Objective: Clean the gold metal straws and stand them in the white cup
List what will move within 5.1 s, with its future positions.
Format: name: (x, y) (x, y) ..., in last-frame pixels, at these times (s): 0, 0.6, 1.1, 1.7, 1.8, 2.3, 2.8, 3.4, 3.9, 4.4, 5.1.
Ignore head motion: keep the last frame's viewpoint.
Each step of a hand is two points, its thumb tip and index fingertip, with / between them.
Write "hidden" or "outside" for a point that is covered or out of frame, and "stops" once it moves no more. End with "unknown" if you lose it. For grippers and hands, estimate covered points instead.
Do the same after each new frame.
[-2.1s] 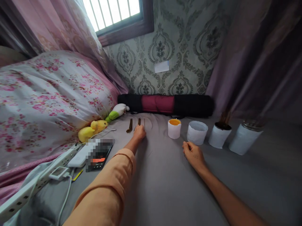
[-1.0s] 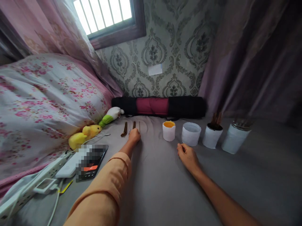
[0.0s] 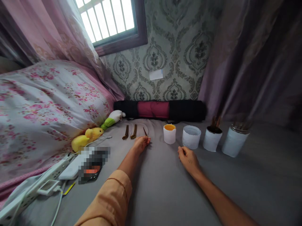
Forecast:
gold metal straw: (146, 134) (150, 137) (153, 139) (155, 135) (154, 133) (161, 129) (175, 134) (183, 145) (184, 145) stops
left hand: (148, 138)/(148, 138) (155, 141)/(155, 139) (160, 144)/(161, 143) (163, 146)/(164, 144) (163, 147)/(164, 145) (163, 149)/(165, 145) (164, 151)/(167, 146) (166, 152)/(168, 148) (165, 152)/(168, 150) (168, 155)/(171, 151) (171, 153)/(175, 154)
right hand: (179, 148)/(179, 155) (179, 148)/(178, 154) (179, 148)/(178, 154) (179, 149)/(176, 153) (178, 149)/(176, 152) (177, 150)/(175, 150) (176, 149)/(174, 148) (178, 147)/(175, 144) (178, 146)/(175, 146) (180, 145)/(178, 146) (182, 145)/(179, 147)

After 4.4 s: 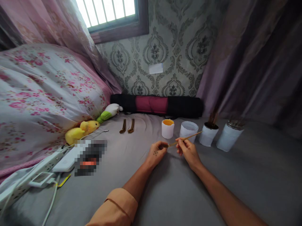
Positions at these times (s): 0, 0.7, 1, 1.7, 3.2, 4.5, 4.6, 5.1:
gold metal straw: (185, 139) (184, 140) (184, 139) (184, 141) (180, 142) (194, 139) (200, 136) (228, 124)
right hand: (179, 139)/(176, 140) (180, 140)/(177, 141) (181, 139)/(178, 141) (187, 137)/(182, 140) (197, 132)/(195, 135) (216, 128)/(215, 131) (224, 126)/(222, 128) (265, 113)/(258, 115)

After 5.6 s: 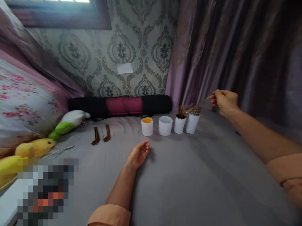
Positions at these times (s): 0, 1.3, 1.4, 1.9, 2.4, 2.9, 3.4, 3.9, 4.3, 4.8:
gold metal straw: (200, 103) (184, 109) (183, 110) (181, 113) (181, 112) (181, 111) (180, 111) (181, 112) (182, 112) (182, 110)
right hand: (217, 90)/(212, 93) (186, 101)/(184, 103) (184, 103)/(182, 104) (181, 106)/(179, 108) (182, 106)/(180, 108) (183, 104)/(181, 104) (183, 106)/(180, 103) (183, 108)/(180, 105) (184, 108)/(182, 104) (185, 106)/(182, 102)

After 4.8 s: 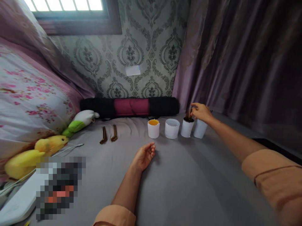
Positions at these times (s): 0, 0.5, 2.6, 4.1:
left hand: (151, 145)/(153, 143) (151, 144)/(153, 143) (116, 135)/(116, 135) unknown
right hand: (193, 109)/(190, 104) (190, 105)/(188, 102) (165, 139)/(165, 146) (165, 139)/(164, 146)

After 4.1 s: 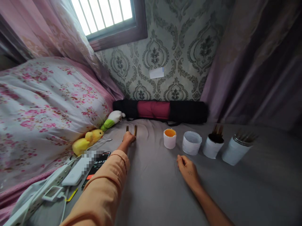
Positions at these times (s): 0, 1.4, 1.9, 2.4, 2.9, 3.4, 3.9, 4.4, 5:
gold metal straw: hidden hidden (133, 131) (134, 130) (135, 130) (144, 134) (153, 140) (157, 140) (177, 149)
right hand: (178, 156)/(178, 163) (178, 156)/(177, 163) (178, 156)/(178, 164) (178, 156)/(177, 164) (178, 157)/(177, 164) (177, 157)/(177, 163) (178, 157)/(177, 163) (177, 156)/(176, 162) (180, 156)/(176, 154)

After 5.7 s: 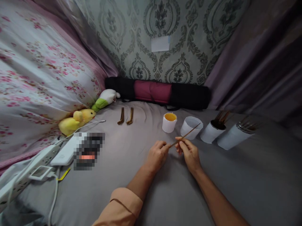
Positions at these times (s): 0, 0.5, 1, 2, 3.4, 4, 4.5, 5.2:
gold metal straw: (184, 136) (184, 138) (186, 137) (187, 138) (186, 140) (187, 139) (186, 139) (203, 125)
left hand: (168, 149)/(173, 146) (170, 149)/(173, 147) (170, 149)/(172, 146) (173, 152)/(177, 151) (174, 154)/(176, 153) (174, 153)/(176, 152) (174, 152)/(176, 152) (170, 148)/(173, 148)
right hand: (181, 142)/(176, 138) (181, 141)/(177, 140) (183, 140)/(178, 139) (184, 141)/(180, 143) (198, 131)/(191, 130) (204, 125)/(198, 126) (201, 123)/(197, 126) (227, 105)/(221, 109)

